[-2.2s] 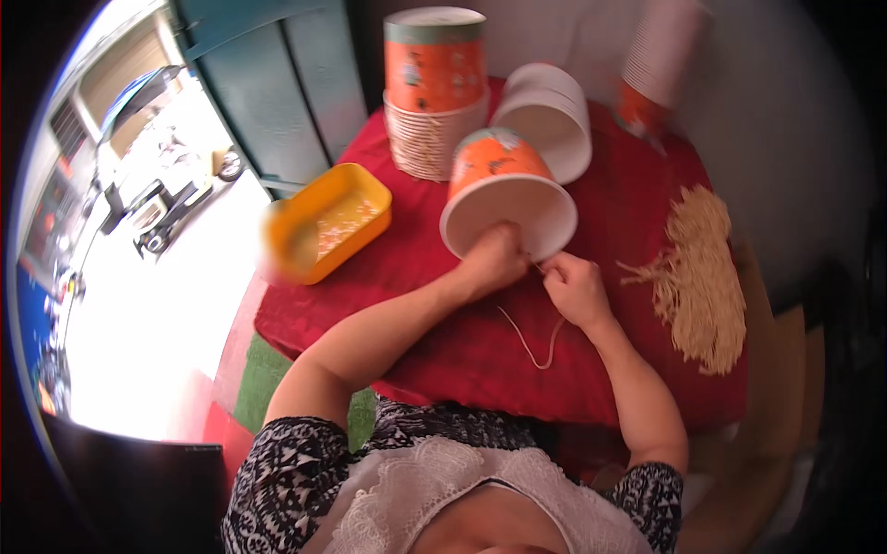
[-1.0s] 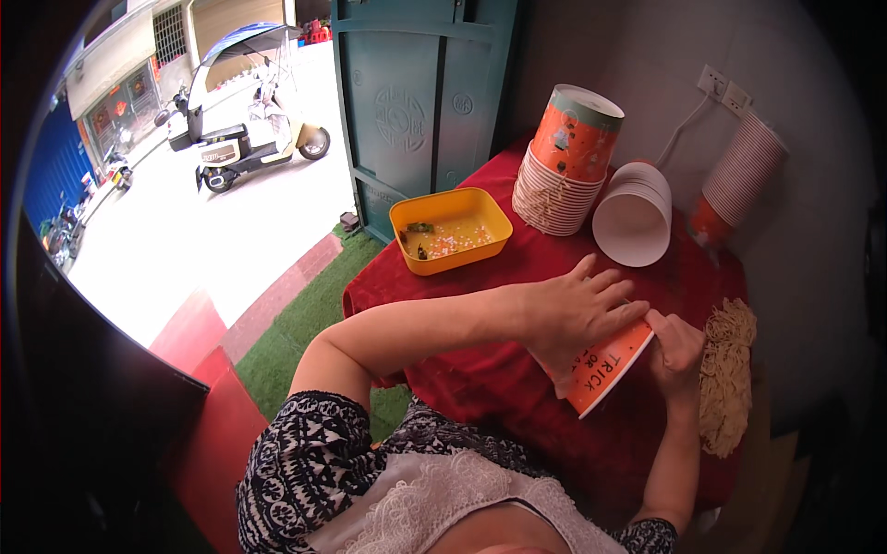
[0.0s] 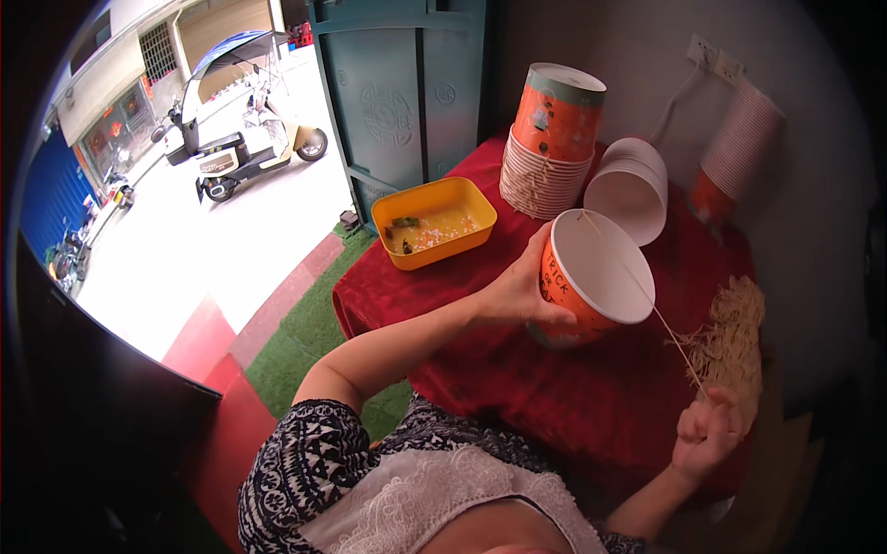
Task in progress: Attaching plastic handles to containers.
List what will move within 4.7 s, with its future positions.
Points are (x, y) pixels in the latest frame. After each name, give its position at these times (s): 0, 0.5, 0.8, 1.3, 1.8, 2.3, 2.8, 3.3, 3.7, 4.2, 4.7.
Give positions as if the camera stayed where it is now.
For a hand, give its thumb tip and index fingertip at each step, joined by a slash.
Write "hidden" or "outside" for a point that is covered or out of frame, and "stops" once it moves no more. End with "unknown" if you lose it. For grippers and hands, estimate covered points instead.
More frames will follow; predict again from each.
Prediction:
orange paper bucket: (589, 280) (607, 278) stops
beige string handle: (663, 321) (660, 316) (664, 322) (653, 322) (643, 319) (637, 323) (627, 302) (623, 302) (630, 304) (631, 301) (621, 300)
left hand: (574, 326)/(562, 217) (510, 267)/(522, 231) (586, 369)/(604, 364) (630, 394)/(630, 380) (603, 384)/(607, 375) (602, 361)/(604, 356) (595, 267)/(596, 261) (602, 284)/(607, 283) (610, 305)/(619, 303) (611, 304)/(607, 305) (618, 289)/(612, 294)
right hand: (721, 406)/(711, 392) (722, 363)/(720, 348) (706, 366)/(706, 347) (671, 371)/(676, 354) (623, 386)/(635, 360) (620, 367)/(628, 370) (622, 340)/(631, 349) (618, 332)/(628, 340) (622, 326)/(627, 329) (624, 322)/(631, 319) (632, 319)/(641, 301)

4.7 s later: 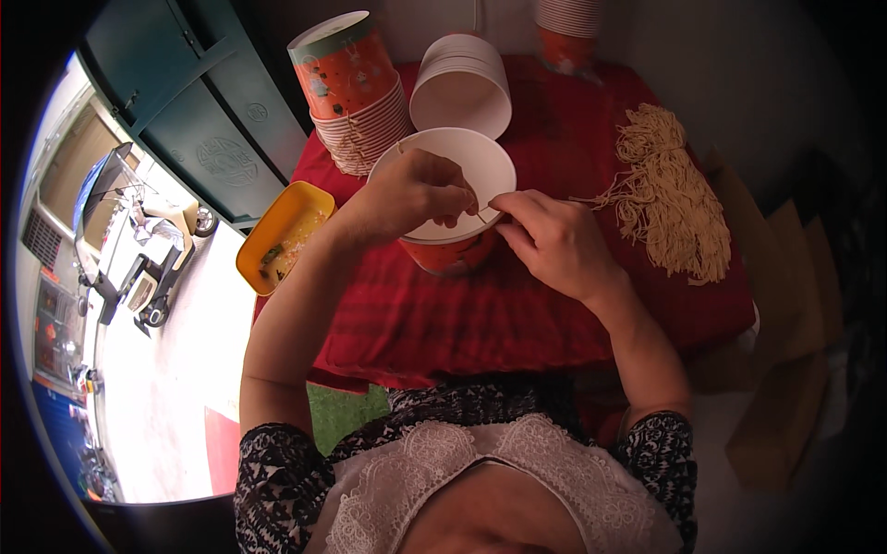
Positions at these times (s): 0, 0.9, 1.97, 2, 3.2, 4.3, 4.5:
orange paper bucket: (446, 201) (432, 179) (435, 185) stops
beige string handle: (481, 212) (447, 202) (452, 255) (452, 253) (454, 258) stops
left hand: (467, 203)/(470, 210) (470, 220)/(465, 225) (483, 237)/(484, 231) (483, 235)/(484, 230) (485, 232)/(477, 228) (479, 230)/(479, 221) (474, 225)/(474, 211)
right hand: (508, 222)/(504, 200) (487, 226)/(492, 231) (478, 218)/(475, 209) (483, 198)/(482, 191) (496, 226)/(494, 223) (492, 214)/(485, 207) (494, 219)/(481, 202)

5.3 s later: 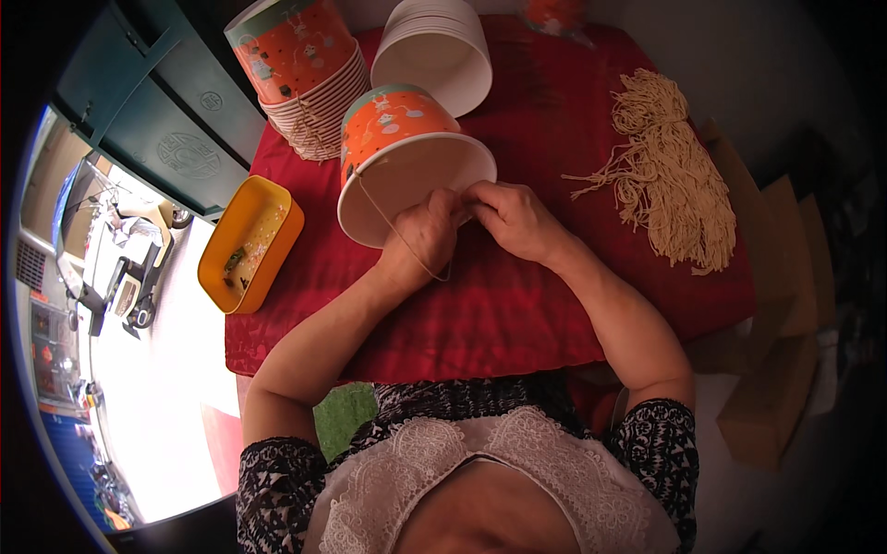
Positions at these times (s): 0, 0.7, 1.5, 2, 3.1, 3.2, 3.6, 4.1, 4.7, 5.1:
beige string handle: (423, 263) (423, 254) (430, 253) (442, 246) (431, 225) (432, 225) (429, 222) (427, 235) stops
left hand: (460, 212)/(449, 203) (436, 202)/(431, 203) (458, 217)/(456, 209) (460, 218)/(459, 208) (460, 208)/(458, 206) (459, 209)/(458, 206) (456, 206)/(456, 205) (456, 193)/(456, 205) (449, 204)/(448, 206) (449, 215)/(445, 207)
right hand: (475, 206)/(466, 200) (484, 225)/(479, 220) (478, 217)/(475, 214) (479, 211)/(474, 212) (473, 211)/(474, 196) (472, 213)/(472, 195) (476, 216)/(473, 207) (469, 213)/(472, 205) stops

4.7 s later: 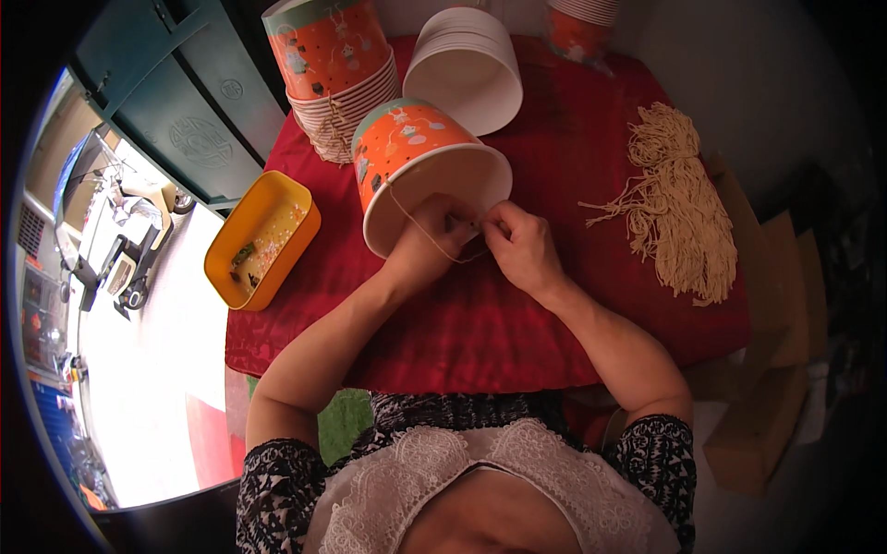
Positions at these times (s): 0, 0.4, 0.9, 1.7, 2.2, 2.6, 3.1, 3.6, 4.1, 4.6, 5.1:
orange paper bucket: (428, 175) (423, 173) (426, 174) (426, 174) (422, 172) (425, 170) (418, 174) (417, 176) (427, 170) (457, 151) (458, 132)
beige string handle: (443, 252) (442, 246) (441, 245) (437, 234) (437, 237) (439, 237) (434, 229) (437, 226) (443, 219) (484, 224) hidden
left hand: (469, 220)/(468, 221) (467, 230)/(464, 222) (473, 234)/(470, 226) (467, 231)/(467, 224) (466, 228)/(464, 221) (467, 231)/(463, 227) (466, 227)/(461, 226) (461, 219)/(455, 220) (469, 214)/(461, 218) (477, 271)/(477, 260) (351, 108)/(402, 99)
right hand: (485, 223)/(490, 222) (485, 224)/(490, 222) (488, 224)/(495, 217) (488, 227)/(490, 230) (485, 228)/(482, 224) (486, 226)/(483, 225) (484, 226)/(482, 224) (495, 230)/(487, 228) (492, 225)/(500, 232) (515, 186)/(513, 208) (538, 168)/(530, 176)

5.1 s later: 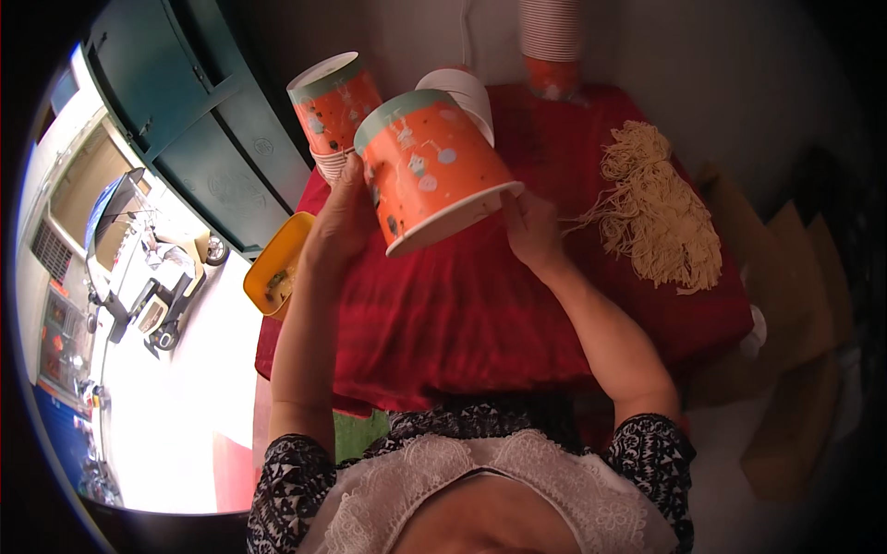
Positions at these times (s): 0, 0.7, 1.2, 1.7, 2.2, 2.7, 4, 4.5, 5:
orange paper bucket: (432, 169) (518, 173) (527, 171) (427, 130) (402, 110) (362, 96) (217, 100) (271, 63) (302, 82)
beige string handle: hidden hidden hidden (454, 233) (444, 210) (440, 191) (260, 175) (331, 128) (354, 150)
left hand: (348, 155)/(389, 149) (493, 175)/(444, 120) (510, 186)/(439, 104) (357, 101)/(378, 104) (332, 106)/(355, 101) (329, 93)/(359, 88) (208, 108)/(177, 117) (270, 65)/(243, 66) (322, 80)/(281, 62)
right hand: (505, 191)/(503, 201) (513, 197)/(528, 166) (526, 191)/(535, 164) (491, 208)/(491, 207) (489, 210)/(485, 185) (412, 152)/(401, 136) (529, 239)/(524, 232) (586, 250)/(580, 249) (593, 246)/(586, 249)

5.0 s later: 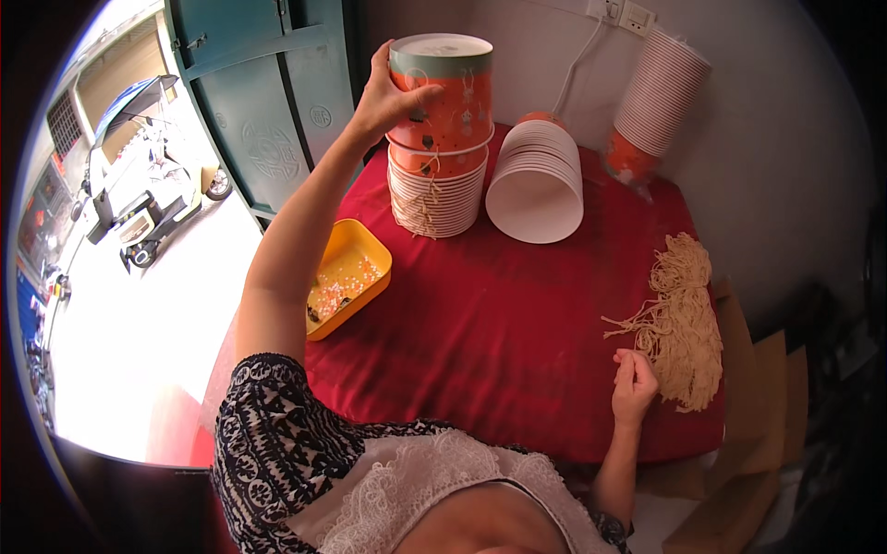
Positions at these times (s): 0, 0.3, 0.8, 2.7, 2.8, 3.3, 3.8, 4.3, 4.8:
orange paper bucket: (441, 97) (438, 108) (438, 110) (456, 127) (451, 127) (493, 138) stops
beige string handle: (435, 173) (433, 182) (434, 186) (425, 190) (425, 190) hidden hidden hidden hidden
orange paper bucket: (534, 205) (534, 205) (534, 205) (534, 205) (534, 205) (534, 205) (537, 206) (542, 207) (569, 241)
left hand: (443, 91)/(394, 42) (446, 108)/(396, 56) (443, 113)/(394, 63) (481, 81)/(479, 69) (485, 81)/(481, 70) (476, 39)/(466, 33) (517, 173)/(527, 158) (522, 164)/(528, 157) (532, 182)/(525, 180)
right hand: (628, 354)/(620, 352) (626, 354)/(619, 352) (625, 356)/(618, 357) (620, 357)/(616, 356) (620, 359)/(614, 359) (614, 356)/(608, 355) (602, 359)/(600, 357) stops

